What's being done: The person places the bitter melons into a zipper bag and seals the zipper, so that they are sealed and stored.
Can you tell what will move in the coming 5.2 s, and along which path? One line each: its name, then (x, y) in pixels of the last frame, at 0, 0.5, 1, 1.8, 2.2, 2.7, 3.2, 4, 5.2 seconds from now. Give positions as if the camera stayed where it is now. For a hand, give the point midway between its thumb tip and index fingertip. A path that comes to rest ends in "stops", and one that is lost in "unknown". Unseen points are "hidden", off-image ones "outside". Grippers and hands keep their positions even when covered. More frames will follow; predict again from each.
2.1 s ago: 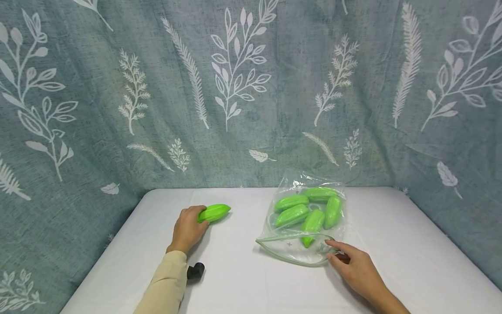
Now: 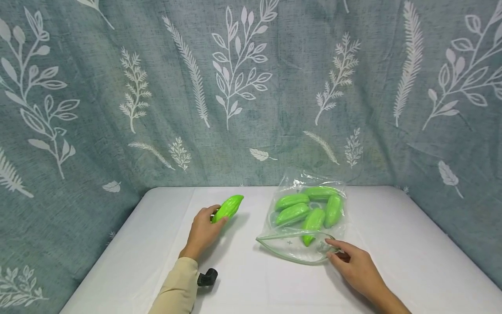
green bitter melon: (227, 209) (230, 213) (232, 212) (238, 216) (242, 220) (248, 224) (249, 228) (263, 241) (275, 263)
left hand: (231, 209) (233, 214) (236, 214) (243, 218) (246, 220) (252, 223) (254, 226) (270, 234) (277, 256)

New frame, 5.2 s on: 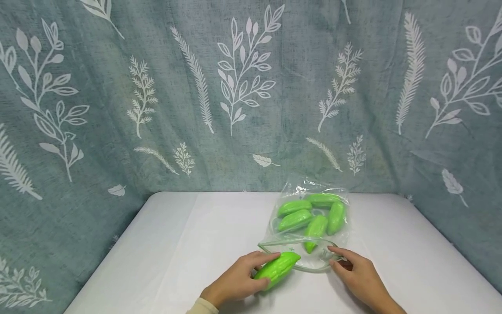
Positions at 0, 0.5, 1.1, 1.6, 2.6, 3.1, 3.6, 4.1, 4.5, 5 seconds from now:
green bitter melon: (277, 269) (279, 269) (280, 268) (278, 265) (279, 262) (282, 262) (285, 260) (288, 259) stops
left hand: (279, 262) (283, 266) (285, 268) (282, 264) (284, 261) (288, 261) (292, 260) stops

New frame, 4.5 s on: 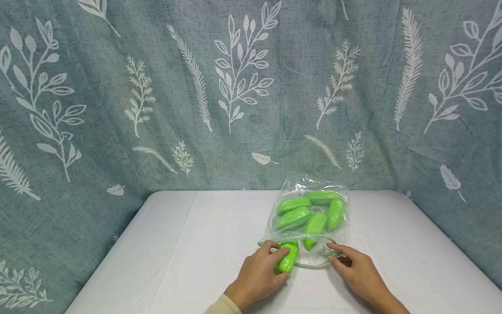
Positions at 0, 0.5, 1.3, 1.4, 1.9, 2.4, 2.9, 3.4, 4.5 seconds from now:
green bitter melon: (287, 256) (289, 254) (291, 249) (291, 249) (293, 250) (293, 248) (294, 244) (294, 240) (293, 234)
left hand: (295, 258) (295, 255) (295, 254) (295, 255) (295, 261) (298, 271) (301, 270) (303, 264) (302, 259)

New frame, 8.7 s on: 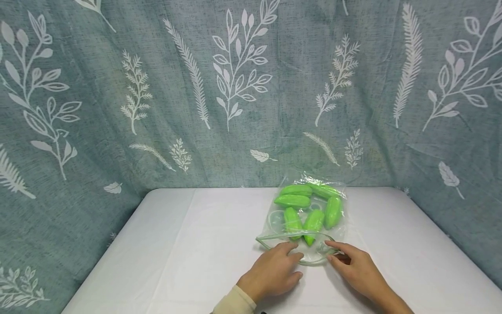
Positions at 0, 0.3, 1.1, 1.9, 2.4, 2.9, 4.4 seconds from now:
left hand: (305, 260) (306, 261) (303, 264) (302, 266) (309, 264) (324, 254) (340, 250)
right hand: (328, 245) (329, 247) (337, 252) (345, 258) (348, 260) (346, 258) (349, 255)

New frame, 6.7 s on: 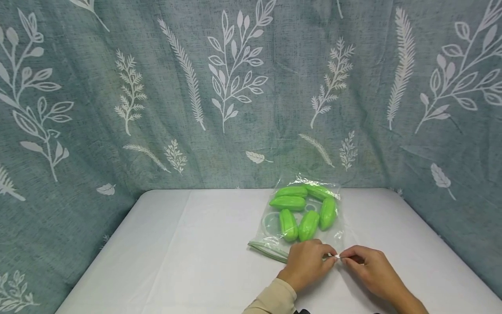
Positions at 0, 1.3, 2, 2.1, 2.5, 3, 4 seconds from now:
left hand: (339, 252) (334, 254) (331, 254) (330, 253) (330, 251) (331, 253) (322, 251)

